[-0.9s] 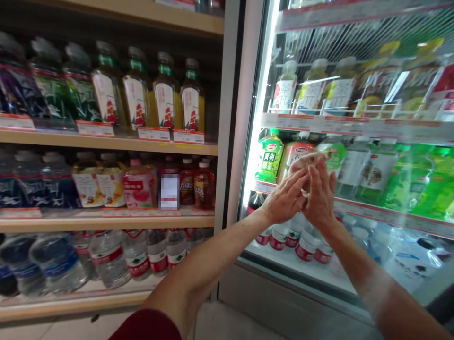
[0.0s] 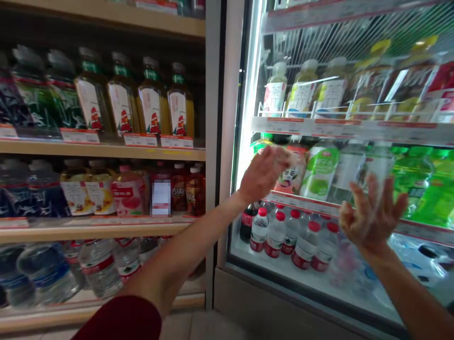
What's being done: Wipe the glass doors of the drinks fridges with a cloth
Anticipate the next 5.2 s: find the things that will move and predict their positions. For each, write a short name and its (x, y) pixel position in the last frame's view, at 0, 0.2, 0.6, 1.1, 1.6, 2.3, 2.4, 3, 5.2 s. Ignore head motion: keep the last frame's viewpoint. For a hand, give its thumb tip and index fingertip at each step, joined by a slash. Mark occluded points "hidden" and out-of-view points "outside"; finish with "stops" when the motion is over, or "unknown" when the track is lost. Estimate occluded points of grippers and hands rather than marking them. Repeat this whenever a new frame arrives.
beige cleaning cloth: (278, 157) (287, 182) (281, 216) (268, 171) (286, 203) (304, 188) (306, 198) (306, 181) (385, 213)
left hand: (277, 177)/(289, 164) (268, 190)/(284, 183) (263, 204)/(278, 198) (253, 193)/(268, 188) (266, 205)/(282, 204) (282, 192)/(298, 184) (289, 202)/(307, 196) (285, 198)/(305, 193) (281, 197)/(285, 176)
right hand: (343, 203)/(351, 181) (342, 202)/(350, 182) (341, 203)/(351, 183) (342, 204)/(351, 184) (344, 204)/(352, 184) (343, 204)/(349, 185) (344, 204)/(349, 185) (348, 204)/(350, 186) (349, 227)/(369, 212)

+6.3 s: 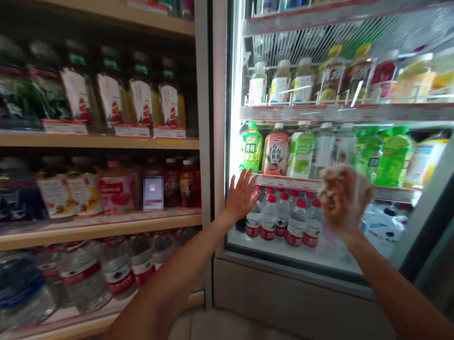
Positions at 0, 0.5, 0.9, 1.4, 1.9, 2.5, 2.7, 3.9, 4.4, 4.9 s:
beige cleaning cloth: (343, 187) (386, 196) (425, 205) (367, 190) (312, 175) outside (345, 162) (289, 133) (264, 101) (303, 155)
left hand: (257, 194)/(258, 175) (261, 195)/(258, 176) (271, 203)/(272, 185) (274, 205)/(275, 188) (275, 177)/(277, 157) (270, 166)/(269, 144) (272, 166)/(271, 143) (248, 163)/(247, 144) (236, 154)/(232, 134) (276, 146)/(277, 124)

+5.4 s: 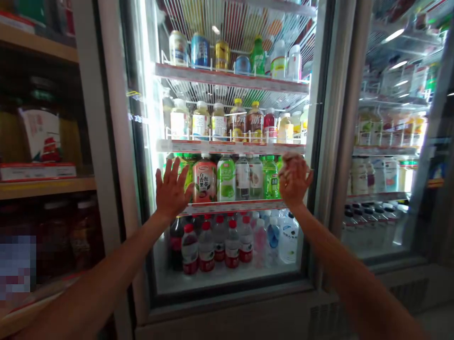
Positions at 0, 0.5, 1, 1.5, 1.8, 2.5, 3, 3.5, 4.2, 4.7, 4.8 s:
beige cleaning cloth: (293, 165) (295, 176) (253, 202) (301, 192) (299, 200) (238, 203) (194, 201) (173, 253) (234, 224) (281, 206) (266, 223)
right hand: (273, 183)/(277, 168) (281, 191)/(290, 177) (259, 210)/(255, 196) (278, 208)/(287, 195) (276, 218)/(282, 204) (231, 224)/(227, 210) (198, 225)/(189, 212) (180, 257)/(166, 251) (238, 237)/(231, 228) (271, 223)/(271, 210) (272, 226)/(269, 214)

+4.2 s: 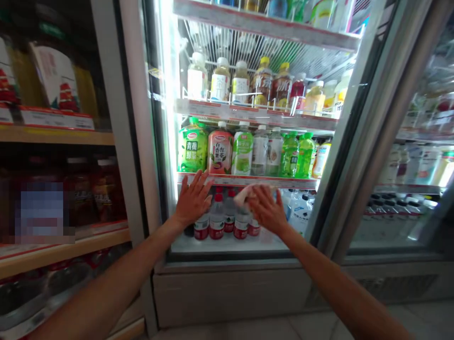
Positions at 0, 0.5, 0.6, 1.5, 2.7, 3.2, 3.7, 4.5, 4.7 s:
beige cleaning cloth: (250, 195) (302, 182) (283, 199) (334, 129) (298, 98) (336, 88) (284, 78) (173, 78) (190, 93)
left hand: (212, 195)/(216, 178) (227, 190)/(232, 174) (227, 190)/(233, 174) (210, 151)/(206, 125) (185, 138)/(180, 110) (188, 137)/(179, 106) (190, 138)/(183, 108) (189, 100)/(183, 71) (209, 116)/(209, 101)
right hand: (253, 208)/(247, 198) (289, 199)/(291, 185) (289, 202)/(287, 190) (302, 145)/(311, 129) (276, 116)/(289, 97) (314, 101)/(328, 72) (270, 106)/(280, 80) (184, 105)/(182, 71) (216, 126)/(220, 95)

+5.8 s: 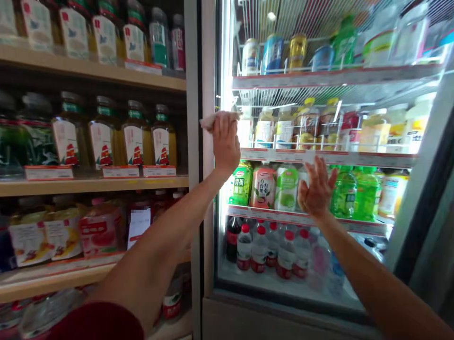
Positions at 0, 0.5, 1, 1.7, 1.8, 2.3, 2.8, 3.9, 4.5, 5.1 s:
beige cleaning cloth: (218, 120) (264, 178) (229, 142) (233, 148) (251, 164) (263, 178) (236, 138) (260, 166) (346, 171) (374, 183)
left hand: (244, 152)/(253, 133) (255, 182)/(271, 178) (245, 172)/(254, 160) (244, 181)/(257, 168) (250, 188)/(264, 179) (255, 190)/(273, 186) (249, 172)/(259, 158) (248, 198)/(242, 173) (244, 196)/(241, 175) (246, 196)/(243, 177)
right hand: (301, 181)/(304, 162) (300, 181)/(303, 163) (300, 184)/(303, 165) (300, 183)/(304, 164) (300, 183)/(303, 164) (301, 182)/(303, 165) (301, 182)/(303, 165) (241, 190)/(236, 175) (324, 186)/(339, 167) (348, 195)/(373, 179)

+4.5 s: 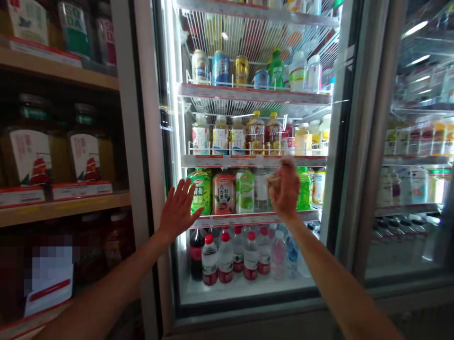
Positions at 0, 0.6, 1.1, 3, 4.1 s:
beige cleaning cloth: (284, 173) (303, 181) (235, 200) (289, 206) (329, 210)
left hand: (201, 206)/(194, 185) (203, 206)/(196, 188) (202, 206)/(197, 188) (206, 218)/(204, 201) (211, 226)/(207, 209)
right hand: (270, 187)/(278, 170) (288, 193)/(302, 178) (246, 211)/(243, 193) (277, 221)/(289, 209) (308, 220)/(324, 209)

